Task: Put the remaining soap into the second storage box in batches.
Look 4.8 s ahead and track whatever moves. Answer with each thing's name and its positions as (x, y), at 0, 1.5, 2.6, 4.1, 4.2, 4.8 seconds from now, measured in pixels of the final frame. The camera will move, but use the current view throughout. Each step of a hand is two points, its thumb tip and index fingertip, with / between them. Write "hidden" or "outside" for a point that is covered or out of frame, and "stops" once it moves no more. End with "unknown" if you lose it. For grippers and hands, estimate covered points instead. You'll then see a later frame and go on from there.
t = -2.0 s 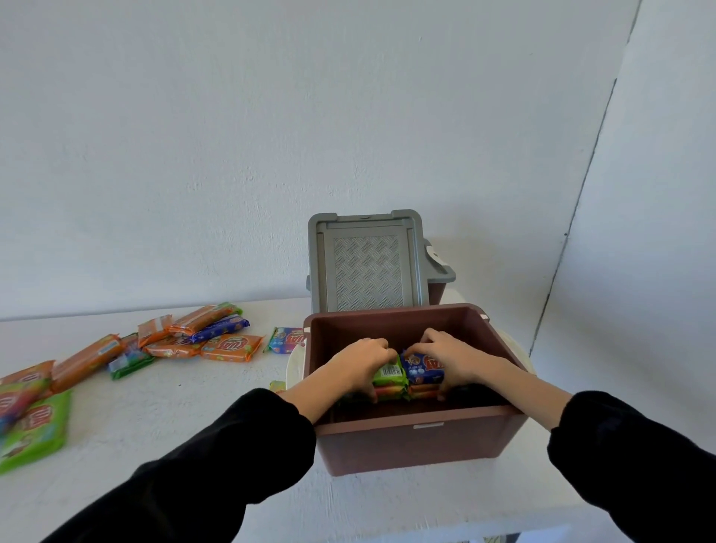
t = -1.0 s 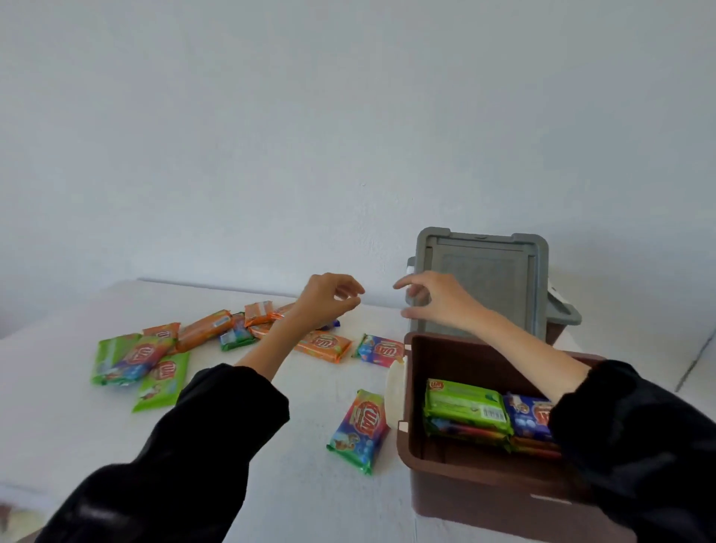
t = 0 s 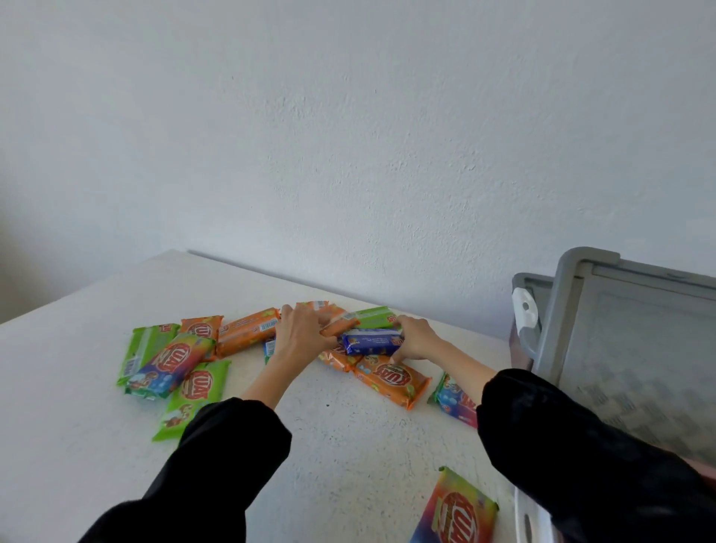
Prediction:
orange soap packet: (333, 326) (556, 407) outside outside stops
blue soap packet: (373, 341) (704, 417) outside hidden hidden outside
orange soap packet: (392, 378) (392, 378) (392, 378) (393, 392) (390, 397) (412, 334)
rainbow soap packet: (456, 401) (456, 401) (456, 401) (473, 411) (472, 409) (518, 310)
left hand: (336, 335)/(329, 320) (563, 443)/(578, 377) outside/(695, 535) (405, 413)/(414, 373) (405, 418)/(411, 375) (434, 367)/(435, 311)
right hand: (389, 361)/(394, 324) (693, 462)/(642, 355) outside (473, 426)/(435, 373) (467, 425)/(433, 372) (501, 329)/(480, 263)

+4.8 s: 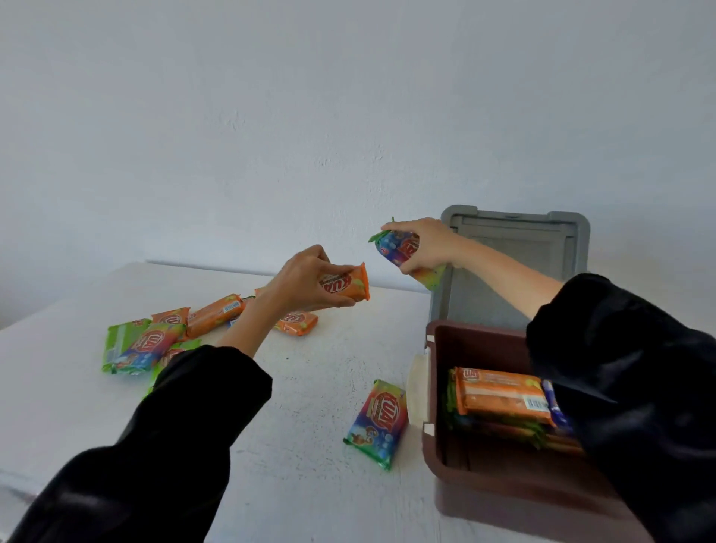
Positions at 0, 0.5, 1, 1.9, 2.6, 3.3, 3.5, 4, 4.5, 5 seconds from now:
orange soap packet: (339, 284) (481, 353) (507, 387) (498, 381) (488, 383) stops
rainbow soap packet: (407, 253) (582, 373) (587, 402) (603, 400) hidden hidden hidden hidden hidden (597, 391)
green soap packet: (173, 358) (173, 358) (173, 358) (173, 358) (173, 358) (178, 364) (184, 368) (223, 368) (280, 295) (476, 345)
orange soap packet: (293, 322) (293, 322) (293, 322) (293, 322) (293, 322) (281, 320) (285, 324) (299, 343) (346, 279) (571, 350)
left hand: (354, 301)/(353, 264) (511, 378)/(508, 328) (530, 422)/(540, 363) (536, 393)/(538, 354) (257, 330)/(260, 319) (201, 362)/(184, 335) (199, 366)/(191, 337) (243, 376)/(226, 347) (295, 298)/(289, 269) (488, 374)/(513, 328)
right hand: (397, 267)/(381, 225) (582, 396)/(524, 341) (580, 417)/(555, 359) (563, 391)/(550, 350) (326, 331)/(311, 302) (281, 333)/(264, 312) (285, 339)/(264, 316) (284, 355)/(273, 322) (326, 291)/(312, 258) (563, 380)/(514, 324)

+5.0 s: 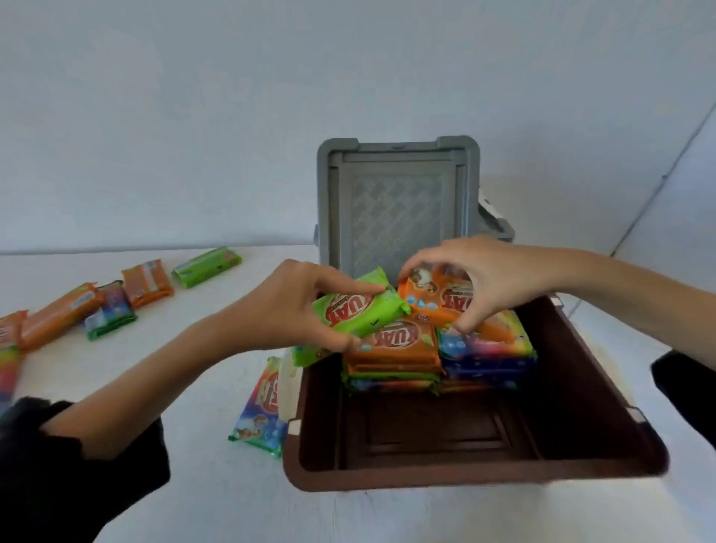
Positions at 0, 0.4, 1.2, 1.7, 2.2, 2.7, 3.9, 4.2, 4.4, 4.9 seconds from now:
green soap packet: (349, 315) (411, 398) (399, 416) (398, 418) (393, 414) stops
orange soap packet: (453, 300) (497, 388) (484, 431) (482, 424) (492, 421) (492, 421) hidden hidden hidden hidden
rainbow soap packet: (6, 375) (6, 375) (6, 375) (6, 375) (6, 375) (6, 375) outside outside outside (9, 386)
rainbow soap packet: (262, 408) (262, 408) (262, 408) (262, 408) (262, 408) (262, 408) (256, 409) (252, 406) (251, 405) (224, 391)
left hand: (363, 346)/(388, 287) (416, 432)/(462, 389) (403, 426)/(450, 391) (410, 433)/(439, 393) (434, 417)/(450, 383) (239, 287)/(247, 272) (13, 393)/outside (15, 394)/outside (22, 396)/outside (34, 380)/(6, 351)
right hand: (445, 335)/(395, 279) (493, 411)/(432, 347) (482, 432)/(431, 396) (467, 433)/(438, 389) (461, 412)/(430, 379) (278, 317)/(253, 278) (256, 440)/(197, 445) (269, 431)/(195, 432) (263, 424)/(200, 422) (244, 408)/(183, 401)

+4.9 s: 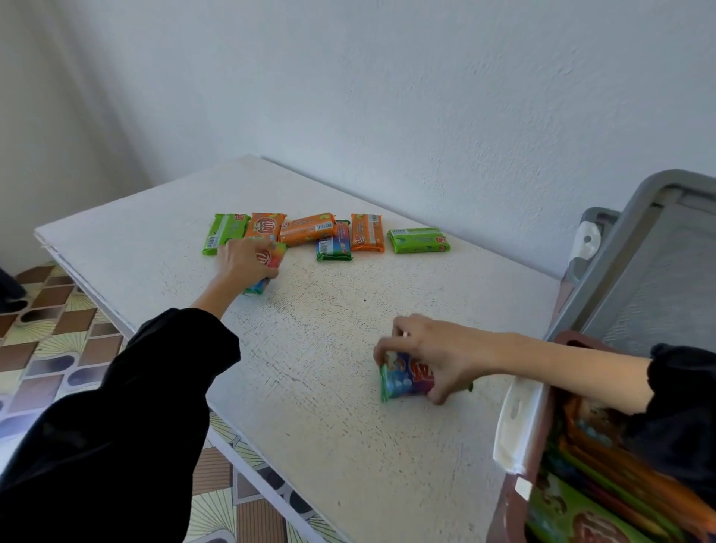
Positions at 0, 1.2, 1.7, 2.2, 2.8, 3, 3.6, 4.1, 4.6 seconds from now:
rainbow soap packet: (264, 266) outside outside (609, 533) stops
rainbow soap packet: (420, 375) outside outside outside stops
orange soap packet: (308, 228) (308, 228) (308, 228) (308, 228) (308, 228) (308, 228) (312, 232) (366, 185) (582, 289)
green soap packet: (418, 241) (418, 241) (418, 241) (418, 241) (418, 241) (418, 241) (410, 242) (459, 199) outside
left hand: (279, 272)/(272, 241) outside outside outside (415, 218)/(421, 204) (356, 215)/(357, 193) (321, 239)/(322, 214) (381, 200)/(389, 164) (619, 334)/(656, 274)
right hand: (421, 397)/(375, 356) outside/(697, 533) outside/(670, 533) outside/(697, 493) (465, 222)/(455, 182) (407, 223)/(400, 188) (404, 255)/(392, 227) (432, 205)/(429, 170) (694, 359)/(659, 263)

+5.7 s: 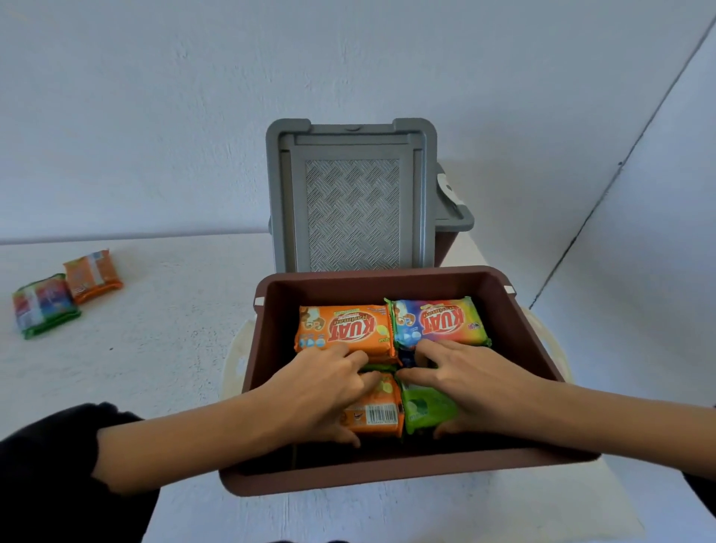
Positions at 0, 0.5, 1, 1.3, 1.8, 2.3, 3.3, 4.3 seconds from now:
orange soap packet: outside outside outside outside outside outside (197, 259) (353, 400)
rainbow soap packet: (46, 306) (46, 306) (46, 306) (30, 307) (37, 311) (45, 322) (299, 244) (443, 393)
left hand: (377, 431)/(398, 359) (249, 263)/(266, 251) outside outside outside outside (207, 280)/(227, 230) (365, 430)/(411, 377)
right hand: (418, 425)/(377, 359) (287, 274)/(269, 240) (22, 260)/(2, 230) outside (17, 331)/(5, 298) (33, 341)/(40, 314) (292, 269)/(247, 207) (442, 405)/(390, 350)

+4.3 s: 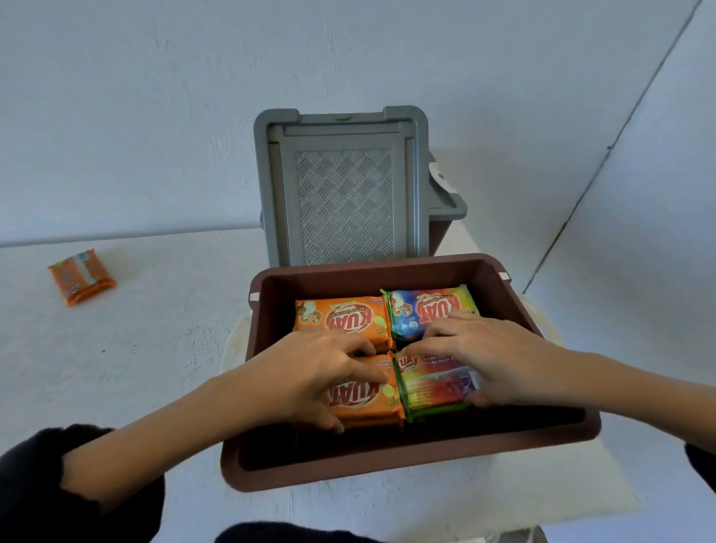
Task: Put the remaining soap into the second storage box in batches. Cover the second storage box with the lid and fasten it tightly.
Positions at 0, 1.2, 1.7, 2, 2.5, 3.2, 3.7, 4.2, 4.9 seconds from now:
rainbow soap packet: (442, 381) hidden hidden hidden hidden (479, 426) stops
green soap packet: outside outside outside outside (7, 244) (349, 357) (349, 379) (343, 381) (343, 381)
orange soap packet: (82, 277) (82, 277) (75, 279) (82, 277) (149, 222) (460, 336) (455, 366) stops
left hand: (367, 421)/(410, 366) outside outside outside (37, 246)/(29, 199) (372, 394)/(410, 344) (371, 416)/(403, 366) (381, 352)/(393, 329) (316, 229)/(278, 164)
right hand: (442, 393)/(388, 341) (26, 246)/(8, 213) (49, 292)/(54, 259) (51, 290)/(48, 259) (113, 235)/(84, 189) (456, 379)/(399, 328) (460, 403)/(400, 359) (424, 339)/(398, 312) (371, 222)/(391, 156)

